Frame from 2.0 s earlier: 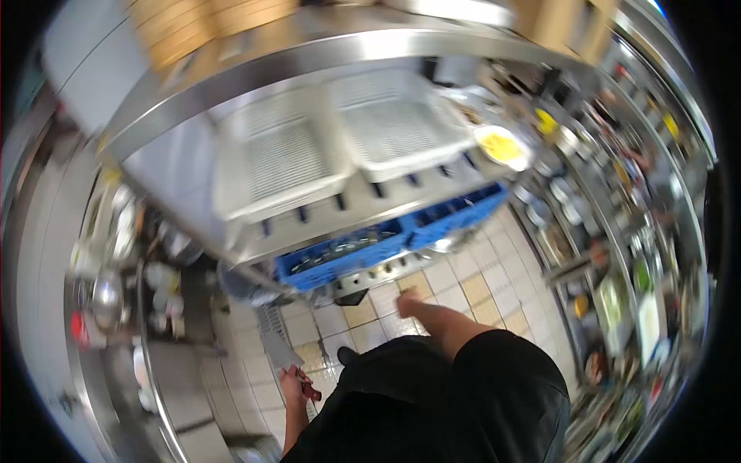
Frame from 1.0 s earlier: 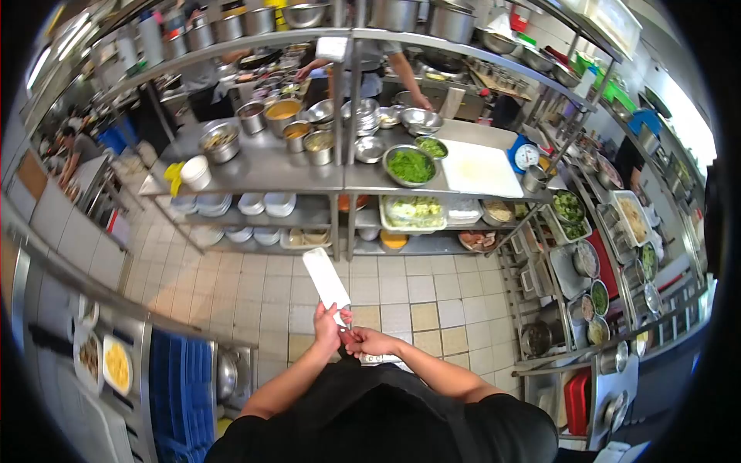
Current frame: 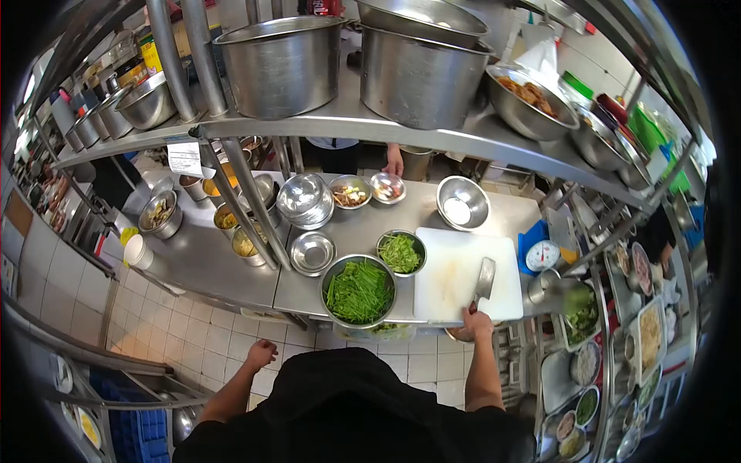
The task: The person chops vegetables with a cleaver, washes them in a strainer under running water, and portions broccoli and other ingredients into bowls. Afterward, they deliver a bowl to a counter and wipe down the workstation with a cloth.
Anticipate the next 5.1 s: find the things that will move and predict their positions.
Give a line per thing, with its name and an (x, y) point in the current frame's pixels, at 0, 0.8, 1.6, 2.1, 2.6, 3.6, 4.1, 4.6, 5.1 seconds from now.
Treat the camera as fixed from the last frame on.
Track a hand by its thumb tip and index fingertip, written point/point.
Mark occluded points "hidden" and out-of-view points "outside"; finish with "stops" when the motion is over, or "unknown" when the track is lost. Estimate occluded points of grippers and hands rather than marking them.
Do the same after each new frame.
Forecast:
small steel mixing bowl: (462, 203) (447, 202) (342, 217) (252, 302) (196, 255) stops
pile of eggplant pieces: (157, 214) (157, 214) (157, 214) (160, 213) (160, 210) (198, 251) stops
left hand: (274, 347)/(274, 348) (256, 384)/(257, 389) (155, 230)/(160, 233) (151, 223)/(155, 226) (137, 213)/(138, 216) (142, 210)/(144, 211) (156, 223)/(160, 224) (143, 221)/(145, 223) (136, 212)/(139, 217)
right hand: (465, 313)/(480, 317) (462, 211)/(462, 218) (319, 173)/(332, 166) (285, 302)/(294, 298) (205, 258)/(213, 250) (205, 266)/(215, 263) (227, 296)/(229, 296) (238, 306)/(240, 306) (205, 273)/(213, 276)

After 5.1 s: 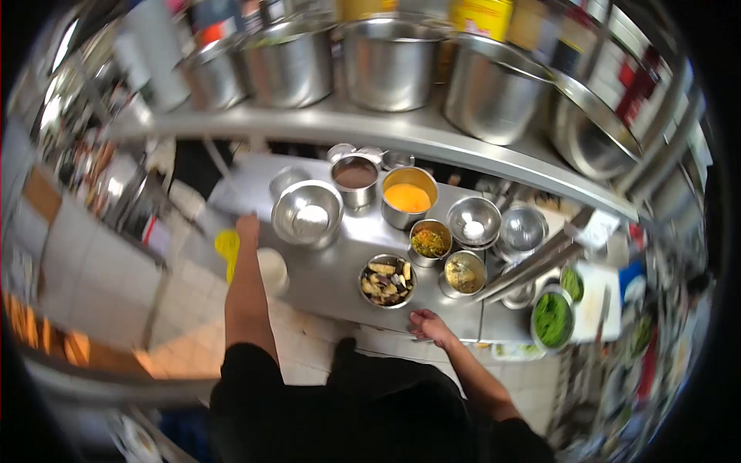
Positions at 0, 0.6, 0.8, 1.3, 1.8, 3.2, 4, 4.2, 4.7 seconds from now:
shallow steel strainer bowl: (289, 183) (289, 183) (283, 181) (359, 221) (559, 353) hidden hidden hidden hidden
steel strainer of green vegetable stalks: (552, 318) (552, 318) (552, 318) (555, 322) (568, 385) outside hidden hidden hidden
left hand: (254, 214)/(256, 220) (281, 191)/(285, 197) (270, 186)/(273, 189) (323, 216)/(322, 216) (551, 337)/(551, 333) outside unknown
right hand: (411, 313)/(411, 314) (446, 378)/(443, 380) (469, 389)/(465, 390) (548, 344)/(542, 347) (554, 411)/(556, 409) outside unknown

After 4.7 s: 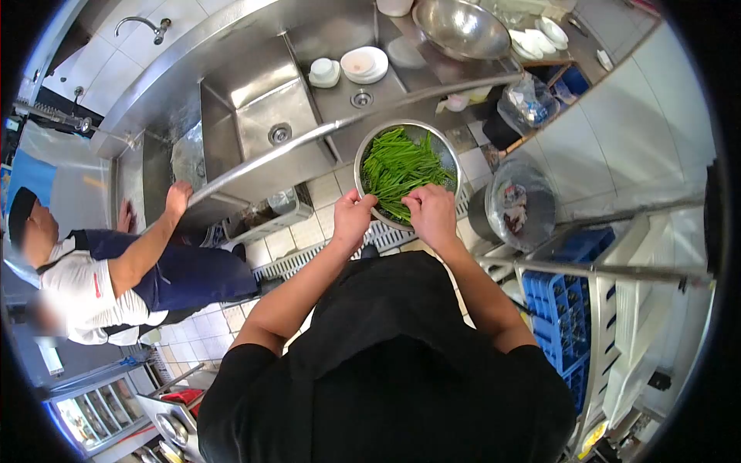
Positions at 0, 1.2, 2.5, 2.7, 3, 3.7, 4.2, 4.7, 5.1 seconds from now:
steel strainer of green vegetable stalks: (406, 174) (314, 56) (315, 31) (308, 35) (311, 27) (319, 32) (318, 32) (317, 35) (322, 39)
left hand: (374, 197)/(378, 192) (311, 98)/(312, 97) (310, 60)/(306, 61) (307, 64)/(304, 65) (311, 56)/(308, 56) (318, 59)/(317, 59) (316, 58)/(315, 58) (315, 61)/(315, 61) (317, 65)/(318, 65)
right hand: (409, 199)/(414, 199) (274, 2)/outside (320, 47)/(316, 37) (317, 58)/(313, 51) (315, 50)/(322, 47) (329, 48)/(335, 50) (331, 51)/(332, 53) (325, 44)/(317, 36) (334, 51)/(330, 43)

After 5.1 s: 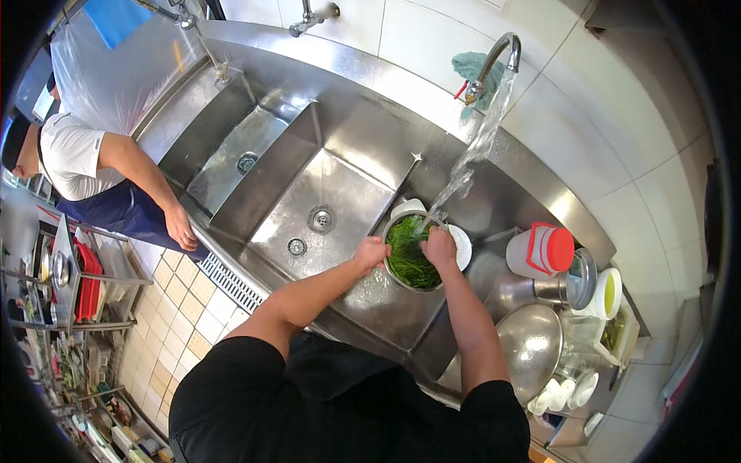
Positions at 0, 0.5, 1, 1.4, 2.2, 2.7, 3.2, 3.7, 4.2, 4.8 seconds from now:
steel strainer of green vegetable stalks: (418, 249) (416, 229) (411, 226) (427, 237) (438, 230) (425, 227) (427, 237) (410, 237) (406, 248) (409, 247)
left hand: (389, 251)/(392, 249) (389, 236)/(388, 234) (382, 236)/(382, 234) (400, 242)/(400, 239) (411, 235)/(411, 233) (396, 235)/(396, 232) (400, 243)/(401, 241) (380, 242)/(378, 240) (372, 254)/(373, 251) (380, 259)/(383, 253)
right hand: (424, 246)/(433, 232) (421, 238)/(426, 224) (398, 236)/(407, 231) (415, 245)/(417, 243) (423, 227)/(422, 233) (405, 238)/(411, 231) (404, 240)/(413, 228) (451, 241)/(457, 233) (454, 272)/(460, 265) (401, 257)/(407, 241)

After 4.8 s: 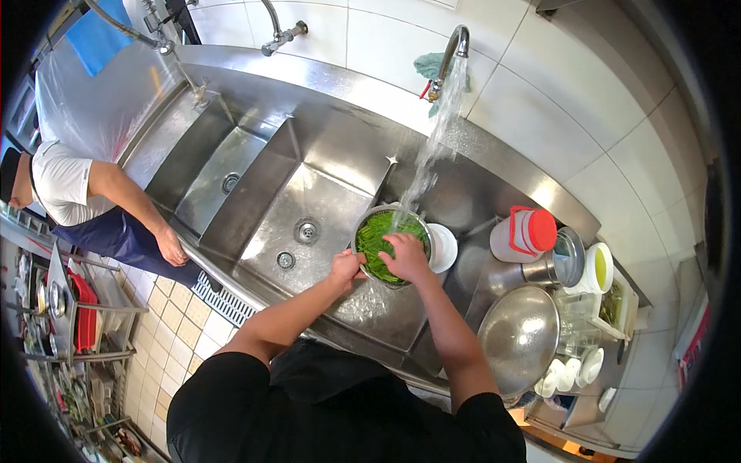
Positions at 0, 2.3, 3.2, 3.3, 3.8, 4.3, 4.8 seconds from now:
steel strainer of green vegetable stalks: (391, 244) (344, 245) (326, 278) (334, 276) (292, 315) (301, 334) (270, 336)
left hand: (365, 258)/(367, 253) (329, 273)/(329, 270) (303, 309)/(306, 305) (309, 307)/(312, 302) (281, 334)/(282, 332) (288, 347)/(286, 348) (259, 357)/(257, 358)
right hand: (384, 253)/(388, 238) (433, 157)/(432, 145) (340, 285)/(319, 290) (336, 284)/(317, 289) (397, 258)/(387, 260) (328, 289)/(329, 291) (335, 269)/(341, 272)

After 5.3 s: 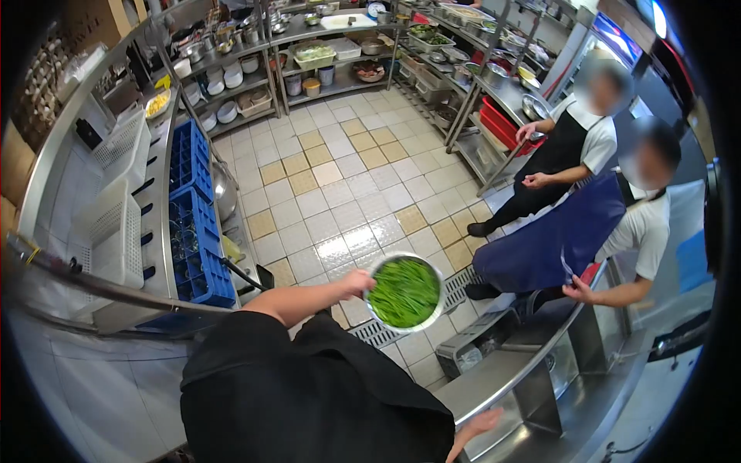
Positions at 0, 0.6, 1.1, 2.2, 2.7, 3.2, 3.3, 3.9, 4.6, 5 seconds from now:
steel strainer of green vegetable stalks: (404, 292) (257, 191) (240, 143) (226, 99) (196, 107) (158, 123) (150, 125) (123, 133) (152, 122) (170, 117)
left hand: (374, 285)/(374, 285) (241, 211)/(241, 208) (227, 160)/(225, 158) (222, 109)/(221, 110) (201, 112)/(200, 115) (164, 124)/(164, 129) (155, 127)/(154, 130) (126, 136)/(125, 138) (148, 128)/(148, 130) (168, 120)/(169, 121)
right hand: (496, 409)/(489, 409) (399, 319)/(399, 325) (368, 193)/(368, 198) (338, 118)/(339, 123) (270, 51)/(271, 53) (191, 52)/(191, 55) (177, 56)/(176, 59) (148, 83)/(148, 85) (162, 87)/(164, 84) (159, 86)/(161, 83)

